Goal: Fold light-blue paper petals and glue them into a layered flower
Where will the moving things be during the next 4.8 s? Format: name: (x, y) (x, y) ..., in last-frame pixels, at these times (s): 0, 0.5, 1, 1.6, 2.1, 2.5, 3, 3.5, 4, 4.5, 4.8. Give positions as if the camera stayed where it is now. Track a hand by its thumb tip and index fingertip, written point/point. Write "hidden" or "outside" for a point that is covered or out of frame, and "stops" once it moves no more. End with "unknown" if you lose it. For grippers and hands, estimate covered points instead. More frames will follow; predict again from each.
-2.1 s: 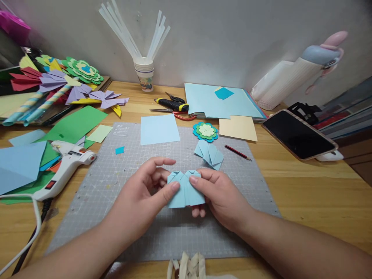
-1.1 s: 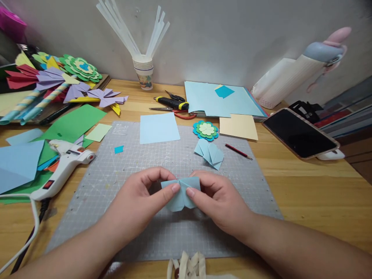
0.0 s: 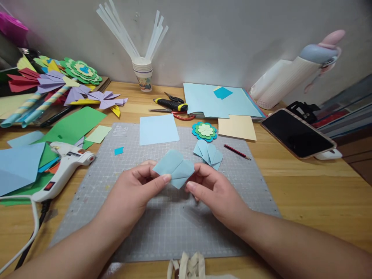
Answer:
folded light-blue paper petal: (174, 169) (178, 174) (176, 172) (184, 176) (189, 171) (221, 155) (210, 157) (225, 165) stops
light-blue square paper sheet: (159, 129) (159, 129) (159, 129) (159, 129) (159, 129) (159, 129) (158, 129) (162, 131) (162, 209) stops
left hand: (173, 175)/(170, 182) (181, 183)/(181, 182) (181, 180)/(181, 182) (187, 187)/(189, 197) (184, 186)/(183, 185) (153, 156)/(152, 150) (146, 119)/(139, 113) (158, 114)/(154, 112) (158, 220)/(147, 180) (139, 217)/(142, 199) (160, 242)/(172, 223)
right hand: (186, 185)/(182, 178) (186, 183)/(196, 194) (186, 180)/(192, 193) (182, 185)/(185, 192) (187, 177)/(193, 186) (225, 164)/(234, 170) (214, 152)/(214, 159) (191, 184)/(183, 169) (184, 212)/(178, 217) (182, 203)/(173, 195) (183, 198)/(173, 180)

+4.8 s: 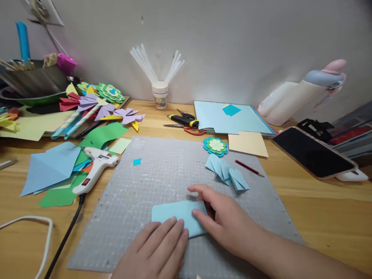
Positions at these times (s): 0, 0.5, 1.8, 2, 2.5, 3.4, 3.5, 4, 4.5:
left hand: (177, 254)/(187, 237) (178, 246)/(188, 228) (180, 246)/(191, 230) (180, 246)/(190, 230) (181, 247)/(191, 230) (181, 246)/(190, 229) (181, 246)/(191, 229) (180, 245)/(189, 225) (180, 247)/(188, 220)
right hand: (198, 211)/(187, 192) (198, 205)/(189, 199) (205, 200)/(198, 195) (204, 201)/(197, 196) (203, 201)/(196, 195) (203, 201)/(196, 194) (205, 199)/(196, 194) (206, 217)/(197, 224) (205, 258)/(191, 235)

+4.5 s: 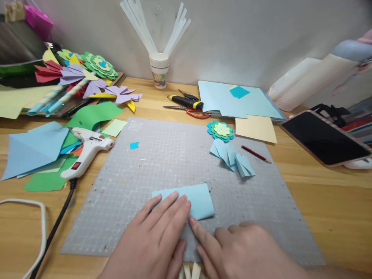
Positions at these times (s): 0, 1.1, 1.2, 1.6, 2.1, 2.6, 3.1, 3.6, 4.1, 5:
light-blue square paper sheet: (183, 204) (180, 207) (180, 206) (181, 205) (189, 240) (182, 217) (181, 203) (178, 197) stops
left hand: (182, 233)/(190, 206) (154, 230)/(146, 211) (158, 231)/(153, 213) (165, 212)/(151, 194) (164, 256)/(178, 245) (163, 248)/(182, 233) (163, 207)/(165, 190) (179, 230)/(187, 208) (173, 227)/(184, 207) (176, 226)/(186, 205)
right hand: (206, 243)/(192, 220) (207, 211)/(214, 223) (204, 205)/(209, 212) (202, 211)/(200, 199) (221, 208)/(210, 219) (206, 231)/(202, 237) (196, 197)/(206, 206) (200, 186)/(200, 190) (202, 181)/(203, 186) (202, 179)/(203, 184)

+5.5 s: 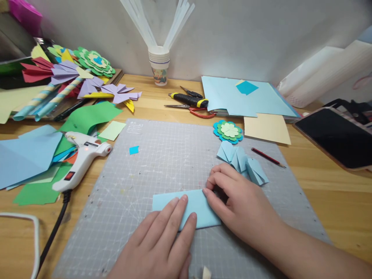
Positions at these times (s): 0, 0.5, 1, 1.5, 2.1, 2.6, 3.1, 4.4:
light-blue square paper sheet: (186, 210) (185, 210) (185, 209) (186, 209) (187, 210) (186, 211) (188, 216) (190, 265)
left hand: (182, 243)/(192, 218) (178, 243)/(193, 216) (178, 245)/(193, 216) (179, 244)/(192, 215) (175, 246)/(186, 214) (186, 252)/(199, 231) (154, 251)/(144, 241) (140, 240)/(162, 243)

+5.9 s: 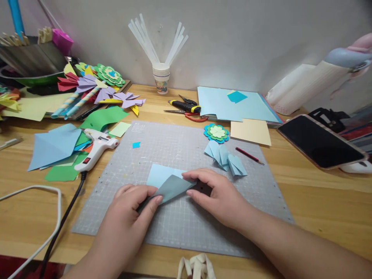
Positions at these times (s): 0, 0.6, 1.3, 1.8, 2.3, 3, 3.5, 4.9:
light-blue square paper sheet: (171, 184) (179, 191) (171, 185) stops
left hand: (159, 197)/(161, 199) (159, 213)/(173, 208) (159, 204)/(153, 212) (159, 197)/(142, 209) (159, 197)/(143, 207) (155, 196)/(154, 193) (154, 202)/(173, 195) (154, 201)/(174, 196)
right hand: (191, 191)/(183, 178) (192, 208)/(195, 219) (193, 193)/(198, 201) (194, 188)/(200, 197) (194, 188)/(199, 197) (195, 188)/(200, 198) (194, 188)/(199, 197) (188, 217)/(184, 205)

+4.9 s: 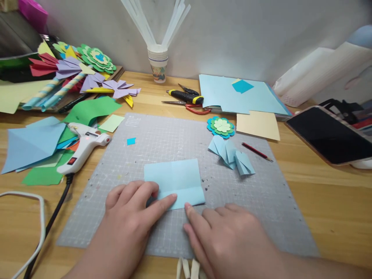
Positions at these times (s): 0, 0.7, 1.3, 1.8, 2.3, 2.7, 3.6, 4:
light-blue square paper sheet: (174, 184) (173, 185) (174, 187) (180, 183) (172, 178) (172, 199) (166, 194) (166, 193)
left hand: (153, 206)/(175, 200) (161, 235)/(170, 215) (147, 232)/(145, 226) (167, 207)/(173, 207) (156, 192)/(152, 182) (160, 228)/(174, 207) (149, 240)/(167, 223) (151, 240)/(168, 223)
right hand: (193, 225)/(187, 210) (211, 222)/(200, 209) (204, 207)/(214, 223) (228, 206)/(227, 211) (195, 204)/(172, 192) (189, 250)/(171, 222) (187, 201)/(191, 211) (187, 200)/(190, 210)

